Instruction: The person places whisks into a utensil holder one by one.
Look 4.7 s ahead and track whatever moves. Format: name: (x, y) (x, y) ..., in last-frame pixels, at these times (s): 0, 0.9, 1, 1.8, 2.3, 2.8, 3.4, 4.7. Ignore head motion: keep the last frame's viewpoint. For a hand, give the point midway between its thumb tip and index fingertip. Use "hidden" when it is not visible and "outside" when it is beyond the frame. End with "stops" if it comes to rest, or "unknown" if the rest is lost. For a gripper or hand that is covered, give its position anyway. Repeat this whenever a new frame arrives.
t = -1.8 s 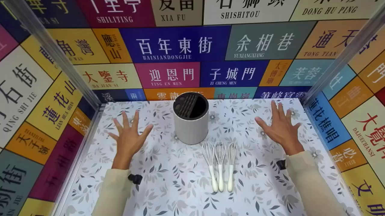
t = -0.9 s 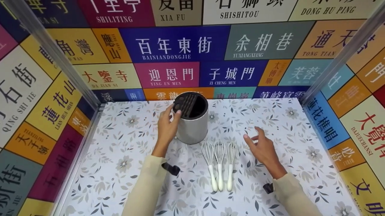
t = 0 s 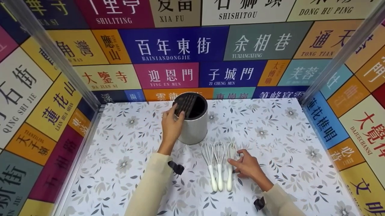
white wire whisk: (230, 166) (231, 166) (231, 166) (234, 158) (233, 147) (230, 134) (225, 117) (203, 91)
right hand: (236, 153) (236, 157) (236, 156) (240, 146) (239, 136) (236, 123) (232, 106) (209, 84)

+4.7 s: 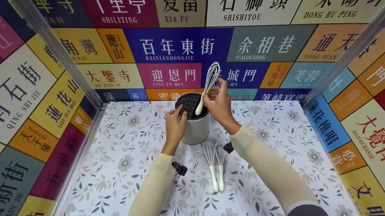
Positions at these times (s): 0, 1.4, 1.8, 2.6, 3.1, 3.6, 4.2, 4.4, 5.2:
white wire whisk: (206, 91) (196, 104) (194, 107) (199, 108) stops
right hand: (213, 84) (204, 93) (203, 94) (216, 91) (226, 101) (232, 119) (230, 139) (229, 142) (225, 150)

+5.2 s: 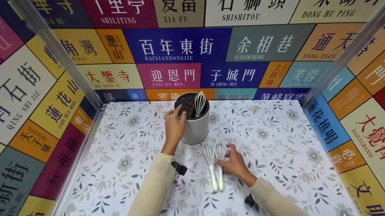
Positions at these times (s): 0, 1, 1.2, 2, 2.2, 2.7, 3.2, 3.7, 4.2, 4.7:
white wire whisk: (220, 166) (221, 165) (222, 162) (223, 154) (223, 152) (223, 142) (221, 132) (215, 117) (209, 102) (206, 92)
right hand: (224, 150) (227, 150) (227, 148) (229, 140) (229, 138) (230, 128) (228, 117) (224, 104) (221, 88) (217, 80)

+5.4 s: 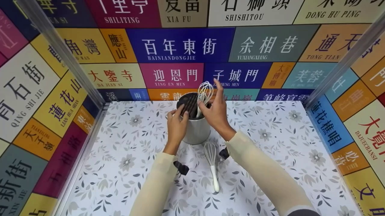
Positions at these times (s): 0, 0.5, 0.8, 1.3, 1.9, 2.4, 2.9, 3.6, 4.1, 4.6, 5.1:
white wire whisk: (203, 100) (202, 103) (201, 104) (199, 106) stops
white wire whisk: (213, 167) (213, 167) (213, 167) (213, 167) (213, 167) (213, 167) (213, 167) (213, 167) (213, 166) (214, 165) (219, 153)
right hand: (210, 88) (205, 93) (203, 95) (199, 102) (214, 105) (226, 115) (223, 129) (217, 147) (216, 151) (217, 150) (225, 138)

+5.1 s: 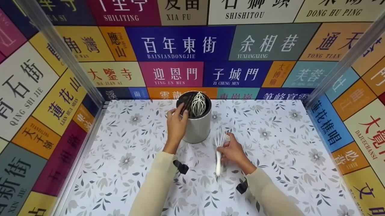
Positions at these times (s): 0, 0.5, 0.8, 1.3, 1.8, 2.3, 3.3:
white wire whisk: (219, 152) (224, 134) (225, 122) (224, 101) (219, 86) (213, 87) (206, 95)
right hand: (225, 137) (232, 118) (234, 107) (233, 87) (230, 73) (221, 75) (213, 87)

